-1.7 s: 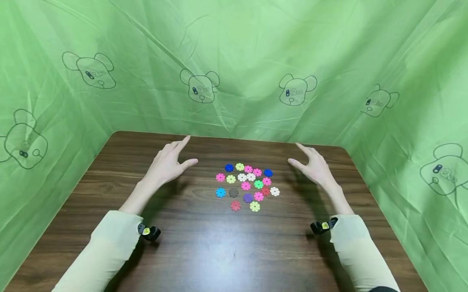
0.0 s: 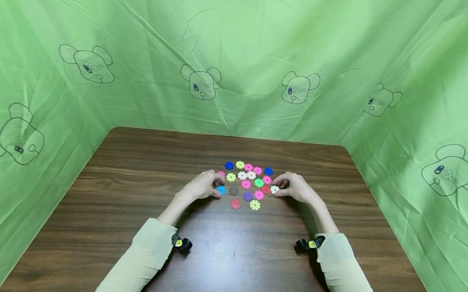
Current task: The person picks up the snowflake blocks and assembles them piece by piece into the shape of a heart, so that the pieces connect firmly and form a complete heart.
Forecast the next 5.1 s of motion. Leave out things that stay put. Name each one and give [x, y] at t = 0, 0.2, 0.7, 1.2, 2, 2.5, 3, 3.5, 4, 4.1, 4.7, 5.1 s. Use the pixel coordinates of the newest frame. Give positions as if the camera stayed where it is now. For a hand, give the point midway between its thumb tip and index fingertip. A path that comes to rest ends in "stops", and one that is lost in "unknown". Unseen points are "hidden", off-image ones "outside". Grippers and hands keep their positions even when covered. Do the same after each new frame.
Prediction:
light blue snowflake block: [221, 191] [221, 190] [222, 190] [225, 185] [237, 179] [239, 179] [240, 180] [241, 180] [241, 178] [240, 178] [236, 175] [235, 175]
white snowflake block: [275, 190] [275, 189] [276, 189] [274, 181] [255, 174] [249, 176] [247, 178] [247, 178] [247, 177] [247, 177] [243, 176] [242, 176]
left hand: [221, 191] [220, 192] [219, 192] [224, 185] [235, 177] [236, 175] [236, 177] [237, 177] [238, 178] [238, 178] [234, 175] [233, 174]
right hand: [273, 190] [273, 191] [275, 191] [274, 180] [256, 173] [249, 176] [247, 180] [246, 181] [248, 178] [248, 178] [261, 171] [264, 178]

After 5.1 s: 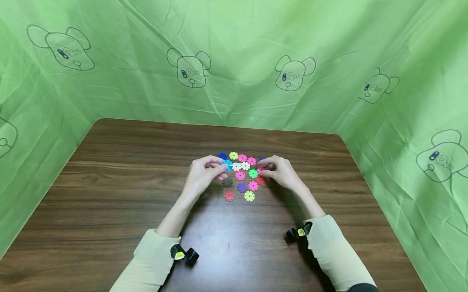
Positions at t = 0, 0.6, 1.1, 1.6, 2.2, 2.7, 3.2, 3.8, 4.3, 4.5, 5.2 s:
light blue snowflake block: [227, 166] [227, 166] [229, 168] [234, 171] [234, 172] [233, 174] [235, 175] [235, 174] [236, 174] [235, 173] [229, 167]
white snowflake block: [235, 167] [235, 168] [234, 175] [237, 179] [237, 181] [237, 183] [237, 183] [236, 183] [242, 180] [243, 175] [236, 165]
pink snowflake block: [260, 170] [263, 169] [252, 163] [244, 165] [241, 168] [241, 170] [241, 171] [240, 170] [240, 167] [238, 164] [226, 160]
left hand: [225, 166] [225, 165] [227, 164] [232, 167] [232, 169] [232, 171] [233, 171] [233, 170] [234, 171] [233, 169] [225, 161]
right hand: [258, 169] [261, 170] [253, 163] [244, 164] [241, 167] [241, 169] [242, 171] [240, 172] [240, 166] [241, 161] [253, 172]

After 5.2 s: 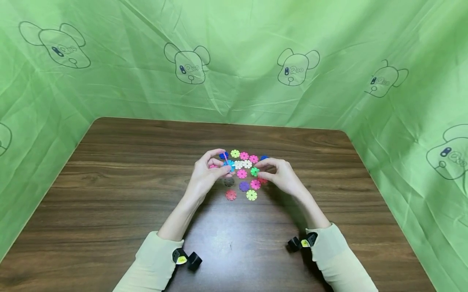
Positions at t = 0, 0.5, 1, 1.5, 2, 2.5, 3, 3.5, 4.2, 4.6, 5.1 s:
light blue snowflake block: [230, 166] [230, 165] [230, 165] [231, 162] [231, 162] [233, 163] [233, 163] [233, 170] [229, 182] [225, 176] [204, 163]
white snowflake block: [238, 165] [238, 165] [238, 165] [238, 163] [239, 163] [240, 165] [240, 163] [239, 164] [233, 177] [226, 170] [204, 156]
pink snowflake block: [227, 159] [226, 157] [226, 158] [227, 157] [228, 159] [230, 160] [229, 156] [228, 159] [222, 170] [218, 177] [196, 166]
red snowflake block: [263, 180] [263, 179] [264, 178] [254, 164] [251, 160] [249, 161] [247, 159] [247, 160] [238, 170] [229, 161] [204, 147]
left hand: [226, 160] [226, 160] [225, 158] [226, 162] [226, 162] [228, 164] [229, 163] [229, 155] [234, 170] [224, 162] [200, 148]
right hand: [255, 171] [259, 178] [261, 181] [257, 166] [251, 162] [247, 164] [248, 158] [249, 158] [237, 167] [246, 162] [240, 162]

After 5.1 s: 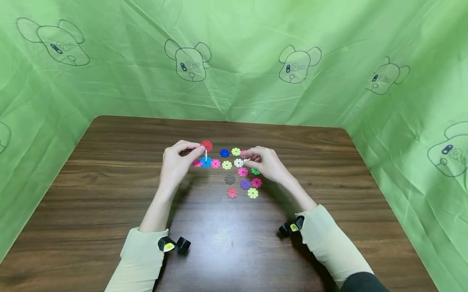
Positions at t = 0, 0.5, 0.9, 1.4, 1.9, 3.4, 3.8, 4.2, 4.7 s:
light blue snowflake block: [206, 162] [204, 162] [205, 163] [209, 168] [217, 177] [223, 178] [227, 179] [222, 175] [214, 168]
white snowflake block: [206, 155] [205, 154] [206, 155] [210, 159] [219, 168] [223, 169] [223, 170] [217, 167] [209, 161]
pink snowflake block: [198, 165] [196, 164] [197, 164] [201, 168] [209, 177] [213, 179] [217, 182] [213, 179] [206, 173]
red snowflake block: [207, 146] [204, 146] [206, 146] [211, 151] [221, 159] [223, 160] [222, 161] [216, 159] [206, 153]
pink snowflake block: [216, 164] [216, 164] [214, 162] [226, 152] [231, 154] [231, 158] [228, 158] [221, 156] [212, 149]
left hand: [202, 147] [199, 146] [201, 147] [207, 151] [217, 161] [220, 163] [219, 157] [215, 156] [205, 149]
right hand: [241, 160] [211, 164] [211, 164] [225, 150] [232, 153] [230, 161] [227, 159] [223, 154] [222, 162]

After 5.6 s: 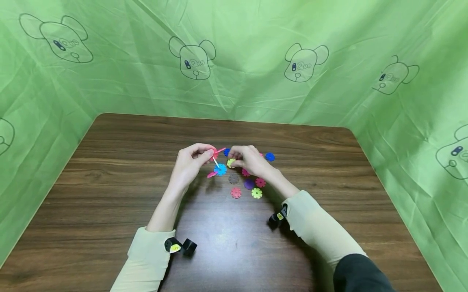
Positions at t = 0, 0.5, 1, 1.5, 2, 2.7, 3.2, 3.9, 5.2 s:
white snowflake block: [216, 162] [220, 163] [222, 164] [223, 166] [221, 165] [222, 167] [222, 169] [217, 171] [216, 172]
pink snowflake block: [212, 174] [215, 169] [217, 168] [217, 170] [215, 171] [215, 176] [221, 180] stops
red snowflake block: [214, 154] [218, 155] [222, 156] [223, 157] [221, 157] [221, 159] [217, 163] [209, 167] [208, 167]
pink snowflake block: [220, 151] [227, 154] [230, 156] [230, 158] [228, 157] [228, 157] [222, 157] [213, 159] [212, 159]
yellow snowflake block: [231, 163] [239, 153] [243, 153] [242, 155] [239, 155] [237, 153] [230, 151] [217, 151] [216, 151]
left hand: [213, 151] [218, 152] [221, 155] [223, 156] [221, 154] [222, 154] [220, 152] [212, 153] [211, 153]
right hand: [228, 163] [238, 151] [243, 152] [241, 154] [238, 156] [237, 152] [228, 147] [223, 145] [228, 147]

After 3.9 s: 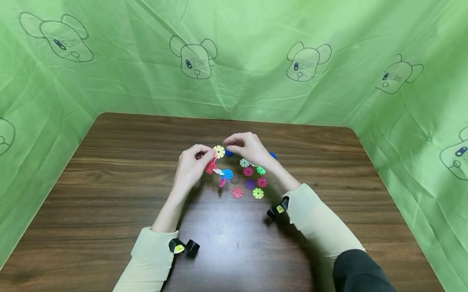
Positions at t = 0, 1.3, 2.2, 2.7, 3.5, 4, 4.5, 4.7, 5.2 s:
light blue snowflake block: [227, 174] [227, 175] [231, 181] [233, 183] [233, 184] [235, 182] [233, 178] [231, 175] [227, 171]
white snowflake block: [219, 171] [218, 172] [223, 177] [224, 179] [224, 179] [226, 180] [224, 177] [221, 174] [218, 171]
pink snowflake block: [222, 182] [222, 184] [226, 189] [227, 192] [228, 192] [232, 191] [232, 186] [229, 183] [226, 178]
red snowflake block: [211, 167] [210, 168] [215, 172] [216, 173] [216, 174] [217, 176] [214, 175] [212, 173] [209, 170]
pink snowflake block: [214, 159] [213, 159] [220, 163] [220, 165] [221, 166] [219, 168] [216, 166] [213, 165] [210, 161]
yellow snowflake block: [219, 152] [218, 152] [225, 157] [226, 159] [227, 159] [223, 160] [218, 159] [216, 156] [212, 153]
dark blue snowflake block: [230, 152] [230, 148] [236, 153] [236, 156] [235, 156] [231, 154] [225, 152] [223, 150] [219, 147]
left hand: [213, 154] [213, 153] [219, 157] [221, 159] [222, 160] [221, 156] [216, 154] [213, 153] [209, 150]
right hand: [224, 145] [229, 147] [237, 152] [236, 157] [235, 157] [231, 154] [237, 144] [240, 144] [237, 150]

